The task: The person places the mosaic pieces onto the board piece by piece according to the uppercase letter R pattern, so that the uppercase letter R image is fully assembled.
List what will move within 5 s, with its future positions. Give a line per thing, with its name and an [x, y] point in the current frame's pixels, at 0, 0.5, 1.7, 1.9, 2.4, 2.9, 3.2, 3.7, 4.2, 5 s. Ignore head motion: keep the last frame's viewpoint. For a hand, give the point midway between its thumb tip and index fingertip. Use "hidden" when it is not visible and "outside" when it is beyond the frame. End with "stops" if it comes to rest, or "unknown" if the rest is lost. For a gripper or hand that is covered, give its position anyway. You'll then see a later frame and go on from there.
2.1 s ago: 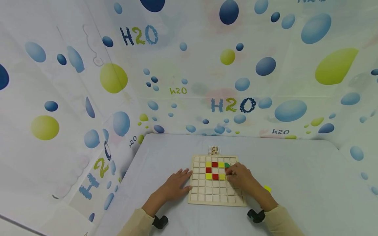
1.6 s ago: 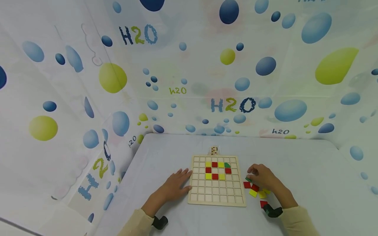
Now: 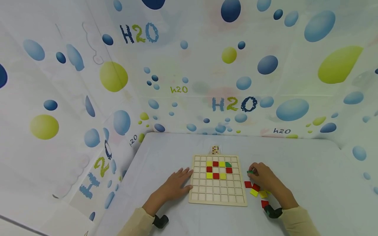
green quarter-circle tile: [253, 172] [255, 177] [253, 175] [252, 174] [236, 176] [229, 177] stops
right hand: [245, 173] [251, 172] [246, 177] [244, 176] [229, 177] [225, 179] [225, 178] [234, 176] [250, 183] [239, 182]

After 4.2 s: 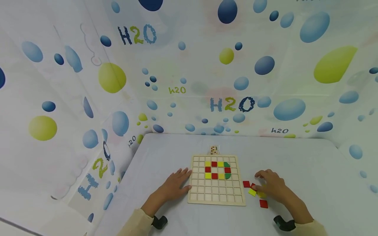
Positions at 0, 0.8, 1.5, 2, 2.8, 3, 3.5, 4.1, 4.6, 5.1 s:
red square tile: [246, 184] [244, 180] [229, 172] [208, 180] stops
yellow square tile: [252, 192] [252, 192] [252, 192] [252, 192] [252, 192] [253, 192] [254, 192] [251, 183] [249, 179] [246, 176]
red square tile: [254, 186] [254, 186] [254, 186] [254, 186] [254, 186] [254, 186] [253, 181] [253, 175] stops
right hand: [248, 183] [237, 181] [222, 174] [202, 183] [206, 186] [217, 186] [245, 193] [245, 185] [244, 181] [241, 178]

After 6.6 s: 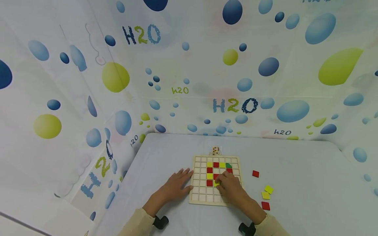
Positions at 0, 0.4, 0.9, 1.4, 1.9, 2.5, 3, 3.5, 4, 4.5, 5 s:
yellow square tile: [269, 189] [269, 189] [269, 189] [269, 189] [256, 182] [247, 181] [238, 179] [210, 190] stops
right hand: [211, 186] [211, 187] [231, 184] [262, 188] [250, 183] [241, 183] [232, 180] [205, 191] [204, 193] [207, 192] [244, 173]

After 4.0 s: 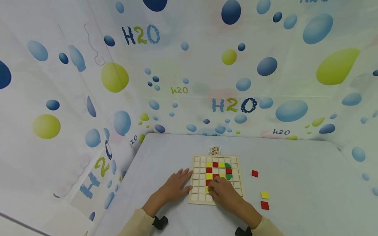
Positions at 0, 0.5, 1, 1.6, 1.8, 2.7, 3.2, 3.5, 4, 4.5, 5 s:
red square tile: [255, 174] [255, 174] [255, 174] [252, 174] [253, 174] [227, 190] [225, 191] stops
right hand: [204, 193] [207, 192] [244, 172] [247, 175] [246, 175] [219, 193] [219, 193] [218, 194] [235, 190] [255, 192] [255, 196]

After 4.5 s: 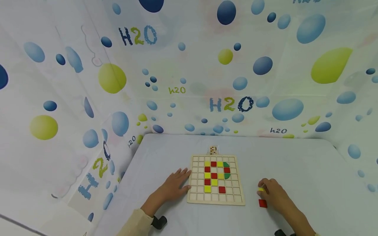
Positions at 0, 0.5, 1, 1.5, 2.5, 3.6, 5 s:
yellow square tile: [261, 189] [258, 190] [258, 190] [258, 190] [258, 190] [258, 190] [253, 184]
red square tile: [263, 203] [263, 203] [264, 206] [256, 200] [209, 197] stops
right hand: [253, 190] [254, 194] [256, 208] [250, 203] [203, 200] [202, 200] [246, 185]

